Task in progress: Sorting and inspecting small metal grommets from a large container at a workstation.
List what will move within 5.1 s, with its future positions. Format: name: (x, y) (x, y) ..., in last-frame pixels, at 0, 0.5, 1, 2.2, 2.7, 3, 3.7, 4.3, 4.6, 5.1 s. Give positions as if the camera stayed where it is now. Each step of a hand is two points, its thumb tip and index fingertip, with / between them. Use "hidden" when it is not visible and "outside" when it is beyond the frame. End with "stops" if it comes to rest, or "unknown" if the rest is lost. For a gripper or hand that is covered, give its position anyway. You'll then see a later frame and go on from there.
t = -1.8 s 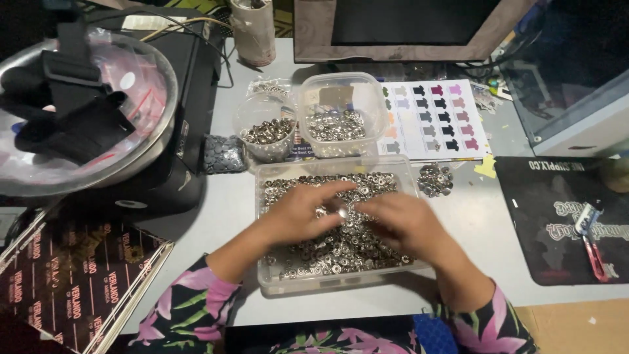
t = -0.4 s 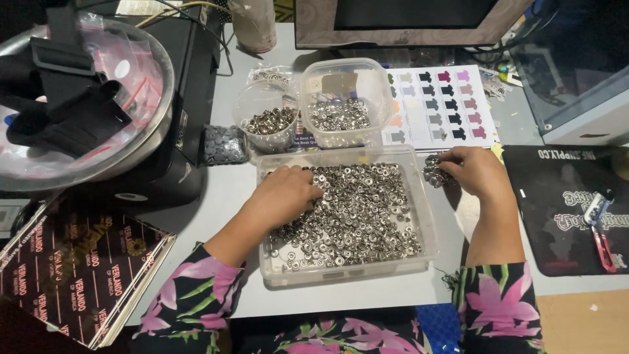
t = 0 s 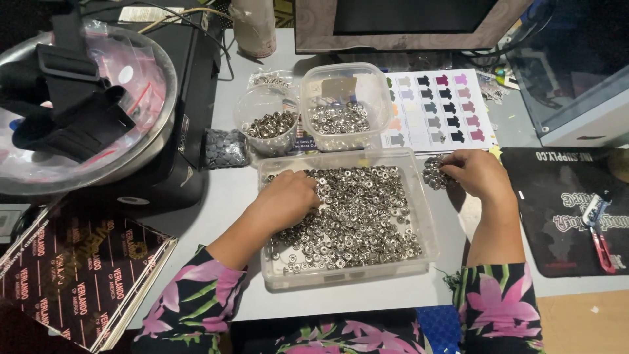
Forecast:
left hand: (311, 203)/(314, 207) (312, 191)/(316, 195) (318, 194)/(328, 192) (306, 205)/(338, 196) (320, 206)/(339, 198) (319, 219)/(337, 201) (307, 215)/(326, 213) (313, 210)/(317, 202) (314, 209)/(317, 211) (321, 199)/(331, 202)
right hand: (446, 172)/(443, 164) (449, 169)/(445, 160) (453, 160)/(451, 159) (446, 159)/(446, 158) (447, 176)/(449, 175) (444, 172)/(445, 169) (441, 167)/(443, 161) (441, 171)/(440, 163) (443, 164)/(442, 157) (439, 158)/(437, 152)

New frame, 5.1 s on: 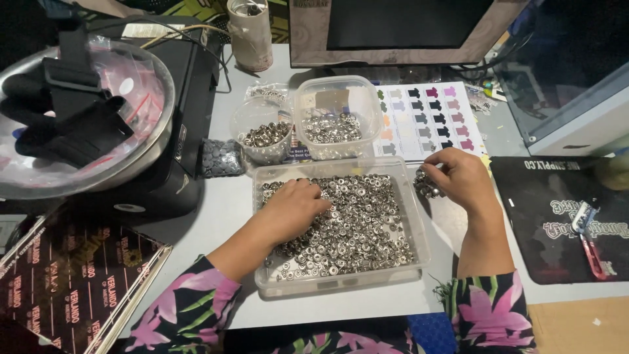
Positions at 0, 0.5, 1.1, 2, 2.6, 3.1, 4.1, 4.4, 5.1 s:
small silver grommet: hidden hidden hidden hidden hidden hidden (343, 188) (415, 155) (437, 168)
left hand: (313, 207)/(323, 211) (312, 212)/(314, 212) (309, 230)/(320, 221) (295, 207)/(307, 197) (304, 198)/(313, 190) (303, 196)/(318, 183) (316, 193)/(316, 182) (295, 199)/(305, 198) (300, 205)/(305, 204)
right hand: (428, 168)/(426, 162) (411, 172)/(410, 167) (376, 250)/(368, 259) (358, 194)/(356, 194) (363, 204)/(356, 198) (362, 196)/(356, 193) (367, 203)/(340, 187) (421, 160)/(412, 152) (441, 173)/(437, 168)

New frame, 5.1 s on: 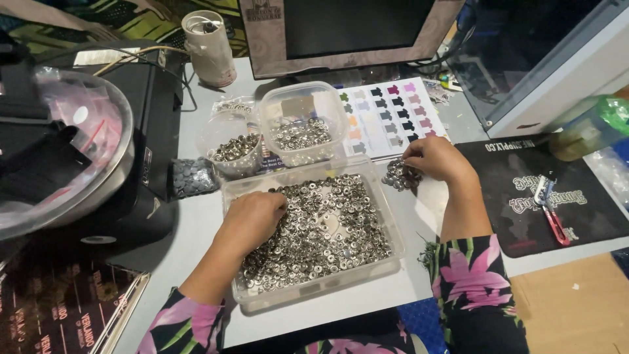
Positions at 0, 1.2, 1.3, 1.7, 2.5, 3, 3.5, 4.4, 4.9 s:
small silver grommet: hidden hidden hidden hidden (316, 227) (381, 165) (400, 163) hidden hidden
left hand: (276, 214)/(282, 212) (273, 228)/(276, 223) (270, 227)/(272, 222) (272, 222)/(273, 224) (309, 231)/(315, 225) (259, 189)/(271, 178) (260, 204)/(261, 205) (263, 214)/(264, 211) (273, 196)/(282, 191)
right hand: (408, 165)/(403, 161) (391, 164)/(396, 167) (397, 167)/(402, 170) (407, 167)/(411, 171) (319, 232)/(326, 227) (381, 171)/(386, 168) (404, 166)/(408, 169) (406, 160)/(404, 157) (343, 203)/(341, 204)

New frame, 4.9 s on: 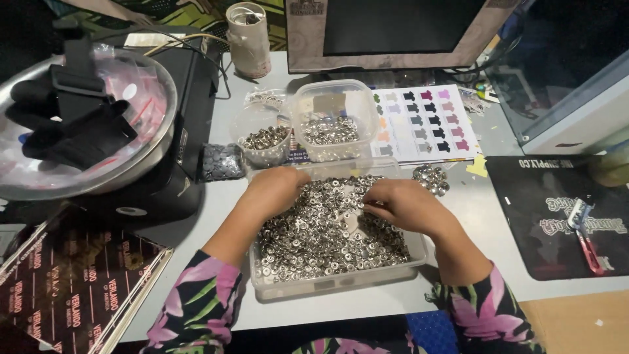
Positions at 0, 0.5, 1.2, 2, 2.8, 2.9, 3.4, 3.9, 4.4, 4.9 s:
small silver grommet: hidden hidden (352, 203) (426, 174) hidden hidden hidden hidden hidden hidden
small silver grommet: hidden hidden hidden hidden (354, 205) (367, 189) (429, 173) hidden hidden hidden
left hand: (297, 191)/(306, 187) (291, 189)/(293, 194) (349, 206)/(355, 208) (306, 190)/(310, 190) (343, 214)/(358, 209) (329, 202)/(345, 185) (284, 217)/(284, 212) (305, 213)/(309, 210) (334, 208)/(344, 188) (334, 223)/(355, 184)
right hand: (366, 206)/(365, 207) (364, 213)/(363, 209) (352, 211)/(347, 204) (432, 178)/(428, 175) (354, 210)/(349, 207) (368, 194)/(363, 190) (432, 177)/(432, 174) (441, 173)/(437, 169) (355, 215)/(348, 205) (357, 221)/(356, 212)

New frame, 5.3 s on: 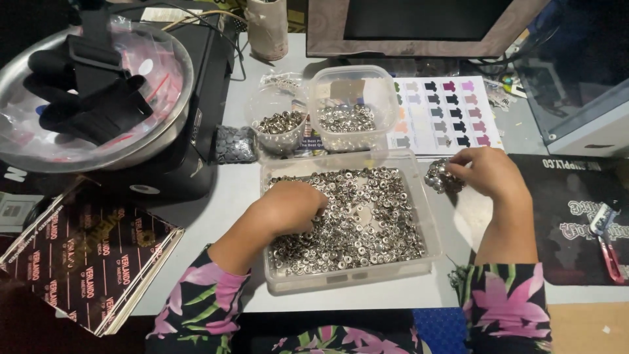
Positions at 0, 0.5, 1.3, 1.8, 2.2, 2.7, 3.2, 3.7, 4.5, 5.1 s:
small silver grommet: hidden hidden hidden hidden hidden hidden hidden (346, 206) (437, 167) (454, 170)
left hand: (306, 225)/(312, 219) (329, 253)/(352, 243) (337, 203)/(352, 198) (335, 199)/(352, 205) (342, 209)/(351, 212) (338, 212)/(349, 203) (338, 211)/(351, 202) (341, 217)/(350, 207) (341, 220)/(356, 208) (320, 189)/(326, 186)
right hand: (450, 167)/(450, 171) (453, 174)/(457, 178) (385, 252)/(386, 249) (384, 231)/(377, 236) (386, 243)/(380, 243) (381, 227)/(371, 226) (385, 223)/(378, 223) (383, 233)/(378, 234) (443, 176)/(435, 167) (462, 177)/(455, 172)

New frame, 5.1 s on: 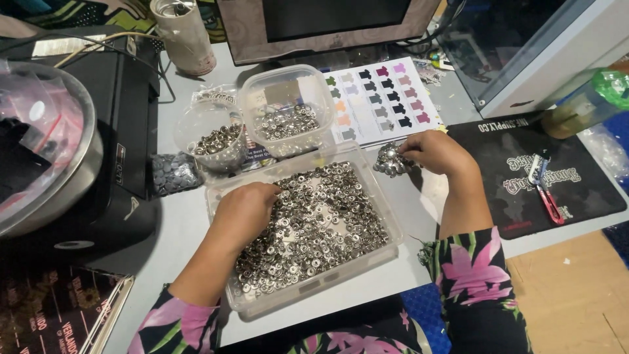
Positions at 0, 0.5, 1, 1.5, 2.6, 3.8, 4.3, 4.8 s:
small silver grommet: hidden hidden hidden hidden (321, 212) (377, 164) (406, 152) (407, 151)
left hand: (271, 199)/(278, 194) (272, 204)/(277, 202) (266, 212)/(271, 217) (284, 216)/(285, 216) (315, 217)/(325, 202) (266, 210)/(277, 194) (237, 218)/(241, 233) (238, 218)/(245, 229)
right hand: (407, 158)/(400, 154) (359, 217)/(353, 213) (356, 241)/(353, 238) (340, 221)/(336, 219) (322, 218)/(325, 214) (378, 162)/(380, 157) (412, 152)/(419, 164) (412, 152)/(416, 163)

